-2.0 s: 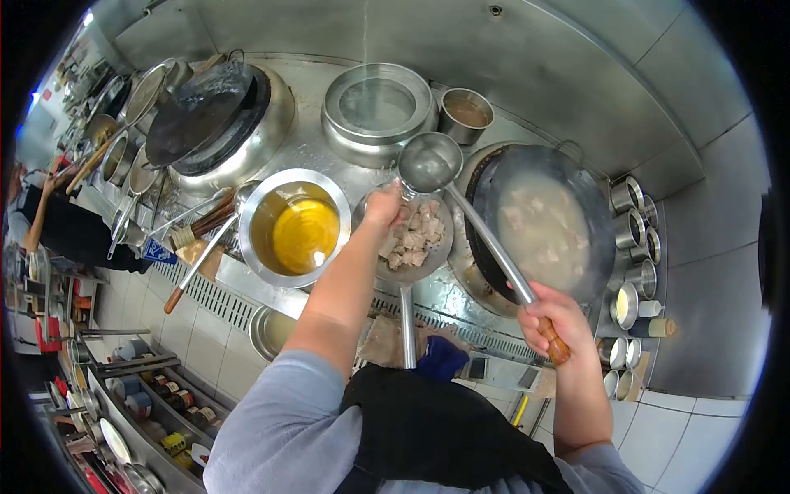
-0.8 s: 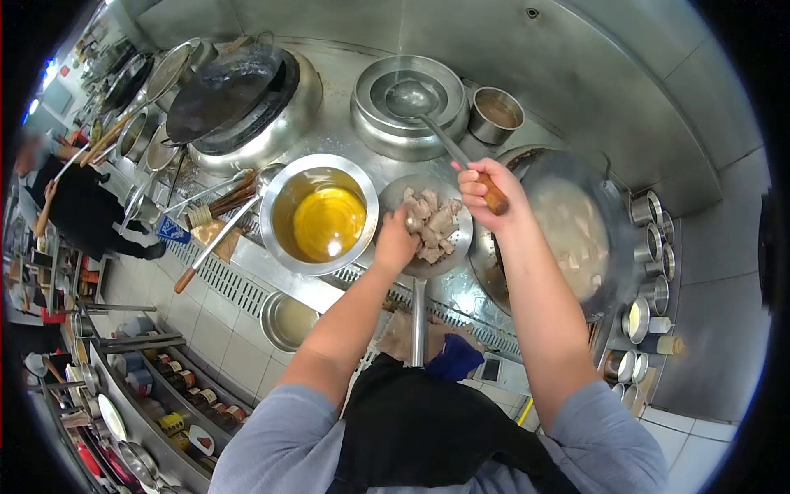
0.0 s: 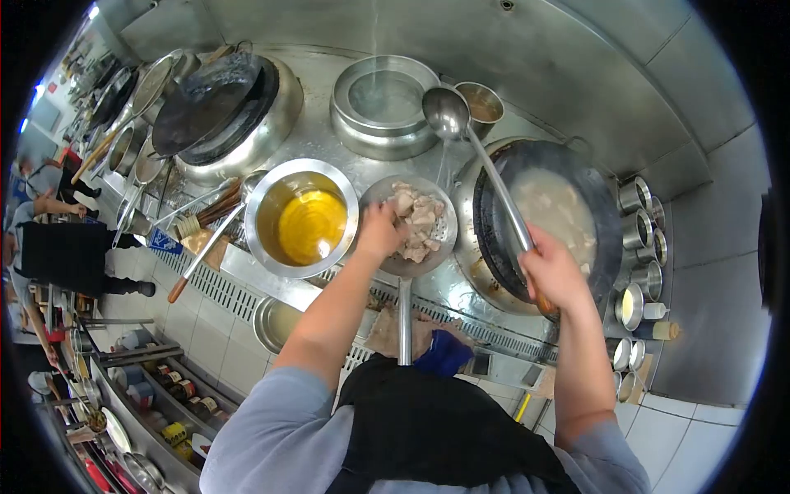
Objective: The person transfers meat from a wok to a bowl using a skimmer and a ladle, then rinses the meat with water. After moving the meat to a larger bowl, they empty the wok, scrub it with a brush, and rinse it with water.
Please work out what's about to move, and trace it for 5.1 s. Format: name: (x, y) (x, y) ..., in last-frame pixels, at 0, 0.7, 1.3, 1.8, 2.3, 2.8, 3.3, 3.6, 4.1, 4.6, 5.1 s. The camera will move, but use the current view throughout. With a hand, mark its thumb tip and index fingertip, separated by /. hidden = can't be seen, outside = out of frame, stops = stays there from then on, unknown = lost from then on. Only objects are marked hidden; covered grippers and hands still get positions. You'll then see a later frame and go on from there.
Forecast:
steel ladle with wooden grip: (484, 161) (420, 129) (488, 218) (492, 180) (415, 120) (434, 150) (511, 229) (504, 249) (494, 195) (407, 117) (441, 154)
left hand: (403, 227)/(394, 202) (397, 224)/(388, 221) (421, 220)/(409, 204) (408, 228)/(407, 206) (381, 260)/(380, 251) (404, 221)/(390, 198) (425, 227)/(423, 202) (413, 217)/(411, 189) (400, 207)/(396, 191) (410, 242)/(417, 232) (405, 174)/(399, 180)
right hand: (523, 258)/(512, 233) (456, 155)/(445, 156) (551, 307)/(531, 286) (535, 285)/(522, 248) (430, 154)/(431, 156) (490, 194)/(468, 190) (557, 318)/(540, 291) (556, 353)/(543, 319) (539, 298)/(524, 264) (424, 154)/(423, 155) (498, 207)/(480, 200)

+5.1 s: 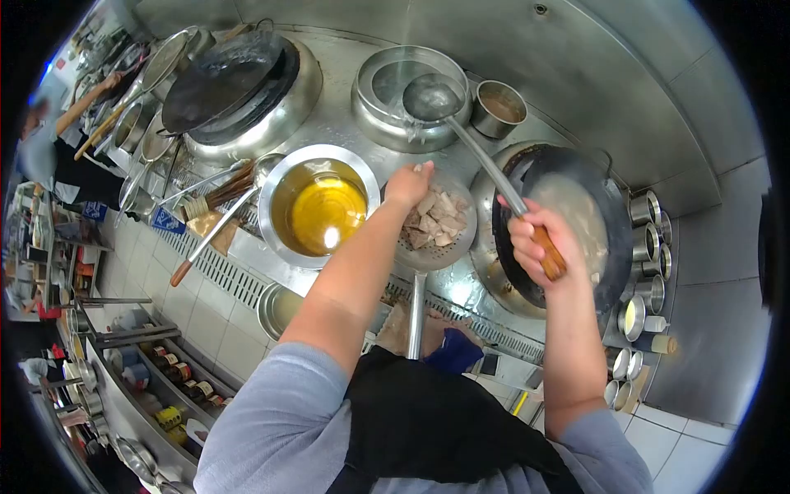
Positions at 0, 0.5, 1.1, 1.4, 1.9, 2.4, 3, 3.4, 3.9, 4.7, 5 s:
steel ladle with wooden grip: (479, 154) (527, 243) (544, 246) (543, 238) (515, 254) (599, 235) (595, 225) (598, 254) (550, 356) outside outside
perforated steel skimmer: (427, 240) (427, 240) (427, 240) (427, 240) (421, 247) (460, 193) (466, 191) (477, 215) (559, 309) outside outside
batch of pale meat chunks: (434, 219) (442, 222) (433, 218) (437, 223) (428, 229) (463, 161) (472, 148) (465, 173) (505, 193) outside outside
left hand: (428, 169)/(420, 174) (436, 194)/(427, 189) (427, 198)/(421, 191) (428, 188)/(419, 191) (415, 314)/(401, 311) (441, 290)/(436, 278) (440, 301)/(436, 287) (454, 312)/(450, 302) (499, 413)/(498, 396) outside outside
right hand: (531, 213)/(514, 205) (570, 350)/(554, 317) (555, 373)/(562, 331) (551, 364)/(559, 321) (529, 356)/(535, 321) (597, 357)/(591, 318) (590, 337)/(586, 297) (582, 341)/(582, 311) (579, 387)/(562, 376) outside outside

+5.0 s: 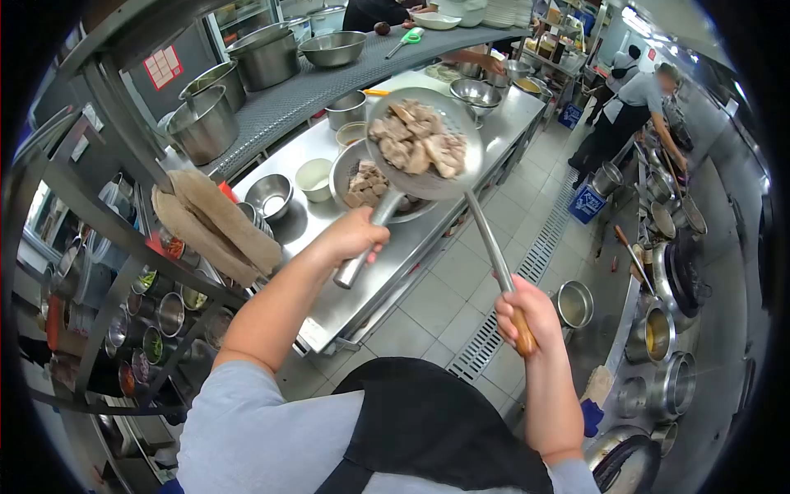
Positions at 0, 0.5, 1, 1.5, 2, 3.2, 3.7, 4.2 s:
steel ladle with wooden grip: (483, 231) (426, 184) (428, 177) (628, 294) outside outside outside outside
perforated steel skimmer: (416, 158) (355, 139) (358, 138) (535, 226) (659, 409) (659, 459) (647, 457) (627, 474)
batch of pale meat chunks: (417, 138) (393, 178) (393, 178) (393, 178) (393, 178) hidden hidden hidden
batch of pale meat chunks: (622, 486) (622, 486) (622, 486) (622, 486) (622, 486) (622, 486) (622, 486) outside
left hand: (388, 239)/(386, 234) (323, 210)/(313, 202) (340, 206)/(337, 200) (479, 285)/(483, 276) (622, 413)/(622, 411) (660, 434)/(661, 429) (646, 433)/(646, 431) (627, 461)/(626, 461)
right hand: (511, 295)/(497, 277) (438, 239)/(437, 228) (455, 273)/(465, 235) (565, 395)/(583, 372) outside outside outside outside

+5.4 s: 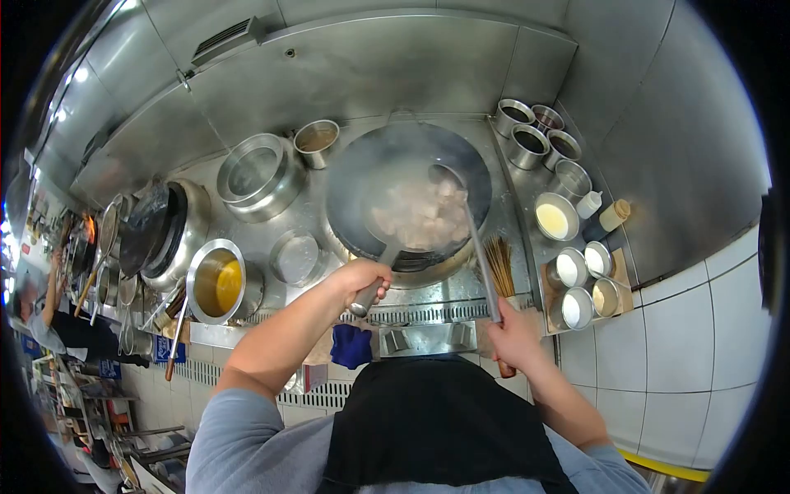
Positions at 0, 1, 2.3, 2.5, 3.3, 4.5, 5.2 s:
steel ladle with wooden grip: (475, 245) (473, 230) (447, 246) (438, 257) (310, 256) (240, 194) (271, 225)
perforated steel skimmer: (405, 228) (324, 212) (292, 286) (293, 280) (292, 270) stops
batch of pale meat chunks: (425, 215) (329, 192) (292, 271) (291, 264) (284, 259) stops
left hand: (390, 278)/(388, 277) (310, 277)/(315, 270) (288, 342)/(294, 335) (290, 336)/(294, 331) (272, 322)/(279, 328) (259, 356)/(272, 361) (300, 254)/(283, 235)
right hand: (489, 324)/(491, 306) (496, 291)/(493, 286) (485, 317)/(478, 302) (483, 318)/(472, 306) (376, 291)/(351, 289) (251, 190)/(251, 194) (310, 236)/(303, 240)

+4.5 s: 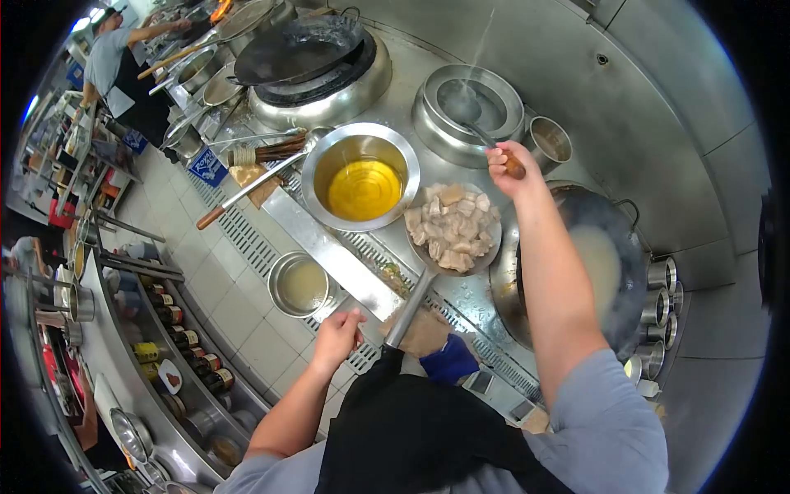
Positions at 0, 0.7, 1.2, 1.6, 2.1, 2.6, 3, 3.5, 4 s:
steel ladle with wooden grip: (481, 133) (533, 232) (523, 138) (487, 134) (537, 217) (572, 230) (526, 134) (495, 143) (553, 217)
left hand: (358, 309)/(363, 320) (478, 242)/(474, 205) (455, 244)/(455, 217) (456, 247)/(460, 216) (476, 209)/(471, 189) (498, 228)/(503, 208) (485, 198)/(488, 188) (450, 258)/(448, 219) (482, 210)/(478, 182)
right hand: (497, 143)/(494, 148) (578, 304)/(556, 286) (534, 187)/(530, 183) (509, 153)/(499, 154) (573, 277)/(554, 261) (584, 321)/(578, 298) (534, 183)/(533, 183) (514, 162)/(503, 162) (585, 290)/(568, 272)

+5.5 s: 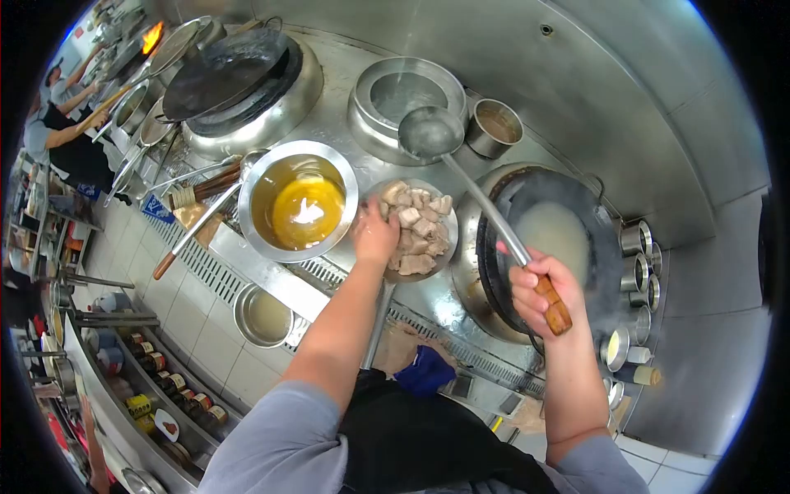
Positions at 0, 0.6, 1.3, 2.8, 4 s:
steel ladle with wooden grip: (481, 200) (520, 272) (441, 120) (529, 259) (418, 134)
left hand: (396, 214)/(375, 197) (433, 263)/(427, 223) (381, 260)/(375, 232) (414, 256)/(422, 237) (431, 241)/(431, 231)
right hand: (536, 261)/(508, 245) (559, 374)/(547, 335) (444, 149)/(446, 152) (555, 363)/(550, 322) (444, 148)/(433, 149)

